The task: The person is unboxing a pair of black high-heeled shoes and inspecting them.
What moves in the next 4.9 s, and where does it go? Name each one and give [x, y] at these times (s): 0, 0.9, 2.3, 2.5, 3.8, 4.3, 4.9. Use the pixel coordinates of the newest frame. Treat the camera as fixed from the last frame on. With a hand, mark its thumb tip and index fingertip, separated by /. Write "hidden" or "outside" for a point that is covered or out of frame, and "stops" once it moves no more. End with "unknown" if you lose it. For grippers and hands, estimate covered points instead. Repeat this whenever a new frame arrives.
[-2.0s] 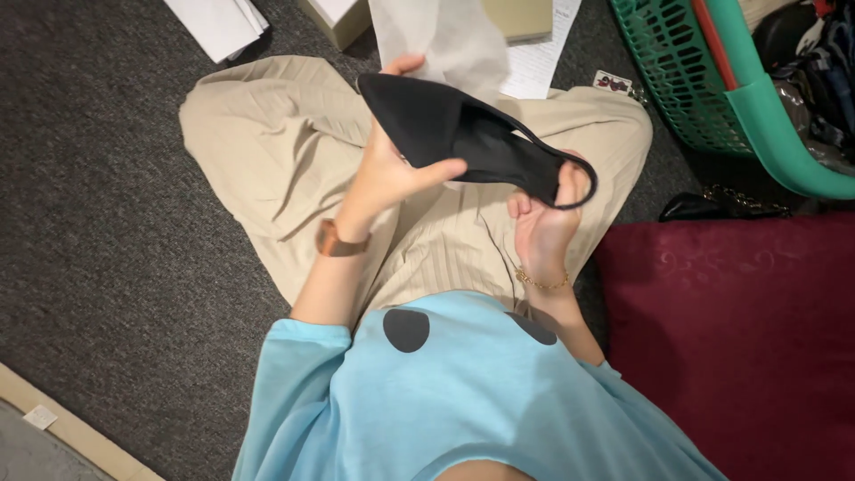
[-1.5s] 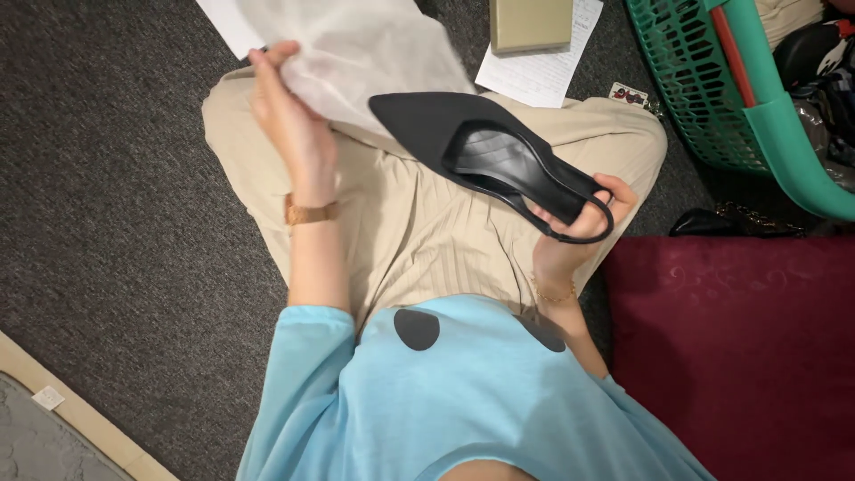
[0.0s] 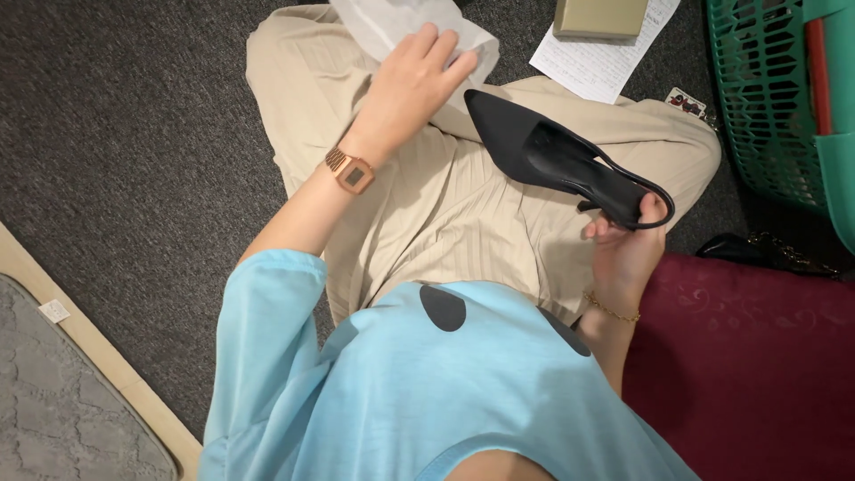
black slingback high-heeled shoe: [561, 158] [546, 159] [486, 98] [502, 78] outside stops
white translucent shoe bag: [407, 27] [432, 29] [459, 59] [501, 68] outside stops
left hand: [443, 72]/[461, 59] [442, 88]/[492, 43] [485, 163]/[540, 119] [496, 183]/[555, 140] [429, 29]/outside [439, 51]/outside [438, 47]/outside
right hand: [657, 197]/[637, 196] [610, 207]/[592, 189] [542, 157]/[521, 139] [544, 150]/[525, 148] [548, 101]/[542, 102] outside outside

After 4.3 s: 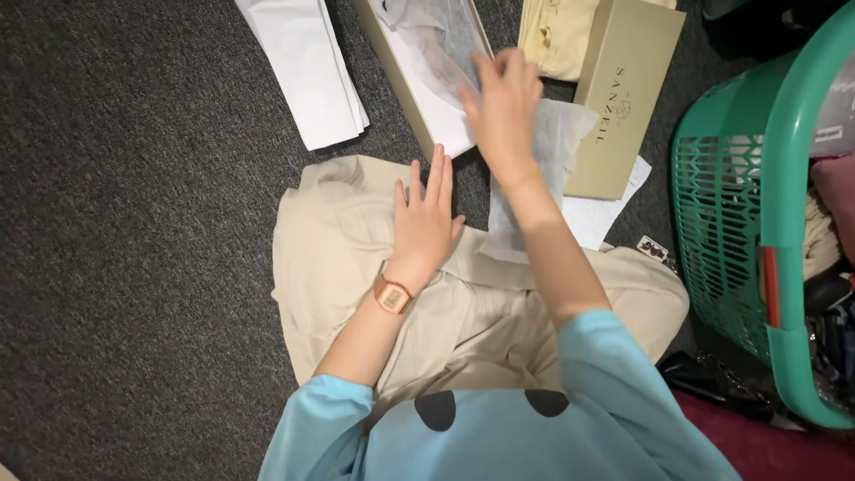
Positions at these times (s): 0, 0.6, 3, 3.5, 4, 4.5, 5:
black slingback high-heeled shoe: [441, 47] [459, 55] hidden hidden [768, 398] [510, 229] [461, 278]
white translucent shoe bag: [434, 40] [451, 55] hidden hidden [761, 398] [508, 220] [457, 269]
right hand: [463, 96]/[480, 62] [455, 69]/[492, 34] unknown

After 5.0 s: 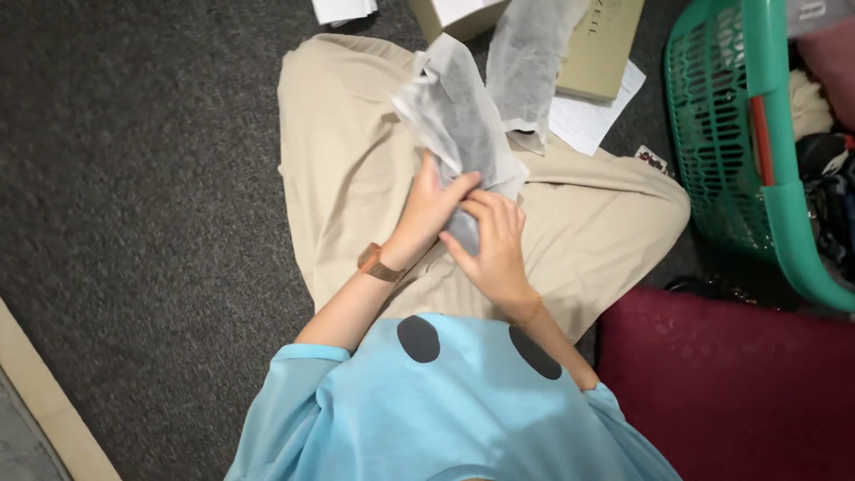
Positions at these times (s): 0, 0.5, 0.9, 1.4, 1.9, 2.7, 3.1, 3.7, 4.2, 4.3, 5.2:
black slingback high-heeled shoe: [461, 140] [500, 227] [473, 243] [485, 212] [497, 168] [526, 160] [528, 153] [517, 157] [508, 151] [506, 155] [553, 159]
white translucent shoe bag: [457, 134] [500, 227] [473, 243] [484, 218] [495, 168] [338, 93] [470, 159] [478, 194] [477, 184] [481, 183] [481, 177]
left hand: [478, 176]/[457, 136] [486, 217]/[508, 204] [482, 233]/[509, 226] [482, 142]/[499, 185] [448, 92]/[453, 96] [208, 20]/outside [482, 111]/[478, 80] [488, 106]/[469, 140] [492, 108]/[484, 90] [495, 106]/[487, 89] [468, 82]/[485, 92]
right hand: [454, 233]/[473, 199] [626, 131]/[610, 127] [554, 213]/[537, 207] [569, 225]/[558, 207] [556, 223]/[552, 199] [593, 226]/[568, 210] [593, 223]/[566, 202] [571, 225]/[550, 206] [546, 233]/[554, 206] [532, 240]/[547, 211] [604, 227]/[580, 209]

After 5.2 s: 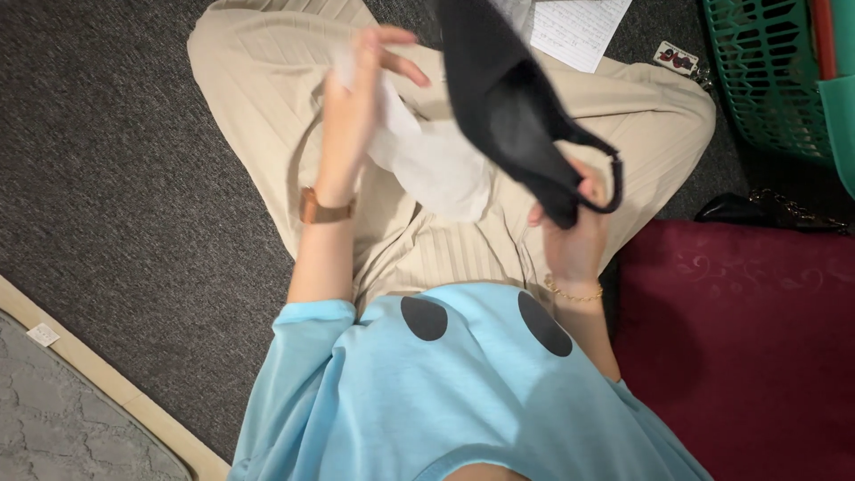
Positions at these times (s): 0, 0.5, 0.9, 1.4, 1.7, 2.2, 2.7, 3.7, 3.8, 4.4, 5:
black slingback high-heeled shoe: [521, 107] [563, 116] [593, 119] [593, 138] [582, 167] [550, 181] [560, 192] [517, 86] [511, 90] [542, 38] [461, 24]
white translucent shoe bag: [427, 154] [374, 61] [404, 67] [397, 59] [407, 59] [442, 51] [461, 40] [521, 62] [518, 71] [528, 42] [461, 28]
left hand: [381, 43]/[414, 45] [453, 98]/[443, 87] [500, 134]/[465, 95] [469, 93]/[484, 70] [442, 100]/[445, 85] [454, 129]/[499, 81] [454, 126]/[502, 79] [520, 200]/[575, 154] [520, 199]/[586, 166] [523, 202]/[564, 172] [499, 93]/[425, 20]
right hand: [589, 185]/[563, 162] [640, 174]/[604, 162] [665, 186]/[630, 162] [680, 192]/[645, 175] [682, 213]/[652, 203] [638, 216]/[605, 208] [645, 240]/[613, 224] [542, 186]/[542, 159] [545, 174]/[537, 155] [551, 141]/[548, 116] [480, 139]/[511, 97]

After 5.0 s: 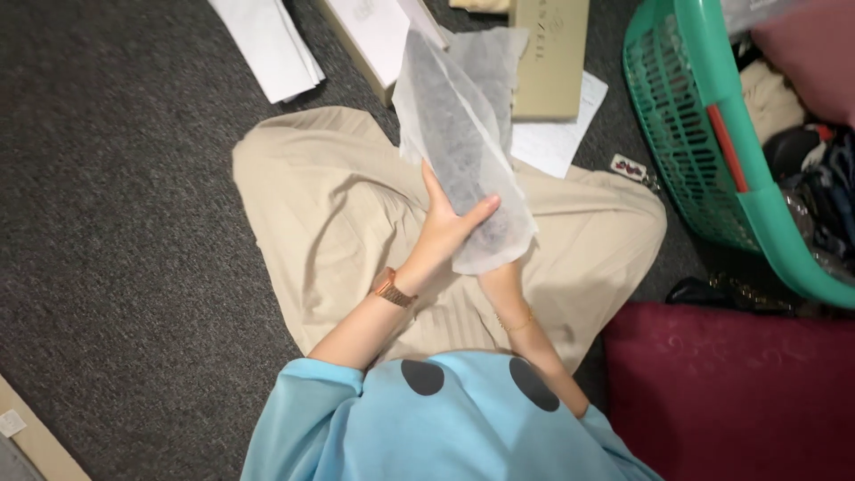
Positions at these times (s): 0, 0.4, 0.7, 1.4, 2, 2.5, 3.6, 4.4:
black slingback high-heeled shoe: hidden [465, 83] [465, 83] [465, 83] [465, 83] [465, 83] [485, 93] [449, 4]
white translucent shoe bag: [492, 64] [492, 64] [492, 64] [492, 64] [492, 64] [492, 64] [488, 94] [431, 28]
black slingback high-heeled shoe: [461, 147] [439, 137] [444, 73] outside outside [342, 14] [358, 58] [338, 42]
white translucent shoe bag: [461, 150] [440, 144] [445, 80] outside outside [342, 14] [365, 63] [338, 42]
olive shoe box with white interior: [378, 40] [378, 40] [378, 40] [378, 40] [389, 46] [373, 65] [368, 55] [368, 55]
left hand: [493, 200]/[432, 143] [446, 180]/[417, 138] [454, 143]/[415, 91] [376, 26]/outside [382, 68]/[367, 35] [356, 27]/[345, 6] [371, 91]/[365, 28] [369, 66]/[356, 29]
right hand: [476, 231]/[500, 199] [473, 235]/[474, 208] [487, 139]/[494, 108] outside [366, 37]/[388, 17] [363, 84]/[380, 63] [481, 130]/[517, 105] [451, 31]/outside

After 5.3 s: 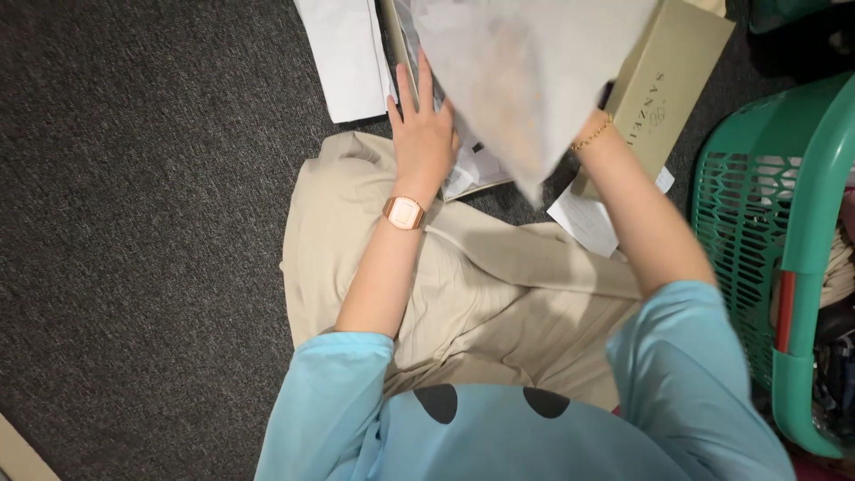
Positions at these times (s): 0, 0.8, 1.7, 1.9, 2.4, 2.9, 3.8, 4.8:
black slingback high-heeled shoe: [521, 67] [465, 74] [475, 62] [476, 65] [474, 62] [500, 84] [500, 84] hidden
white translucent shoe bag: [528, 80] [481, 78] [489, 75] [477, 63] [475, 62] [500, 84] [500, 84] hidden
black slingback high-heeled shoe: [430, 80] [420, 67] [428, 66] [427, 61] [427, 58] [445, 69] [445, 69] hidden
white translucent shoe bag: [430, 80] [420, 67] [428, 66] [427, 61] [427, 58] [445, 69] [445, 69] hidden
olive shoe box with white interior: [448, 94] [448, 94] [448, 94] [448, 94] [448, 94] [448, 94] [448, 94] [422, 112]
olive SANZEIL box lid: [661, 94] [661, 94] [661, 94] [661, 94] [661, 94] [661, 94] [653, 117] [463, 73]
left hand: [448, 135]/[446, 105] [442, 122]/[437, 110] [466, 107]/[451, 68] [462, 109]/[453, 64] [449, 125]/[456, 59] [460, 146]/[449, 128] [495, 49]/[455, 27] [410, 17]/[380, 0]
right hand: [491, 58]/[495, 17] [462, 51]/[456, 33] [503, 72]/[500, 38] [474, 126]/[499, 93] [475, 122]/[503, 66] [480, 147]/[495, 129] [587, 159]/[677, 140] [434, 169]/[499, 108]

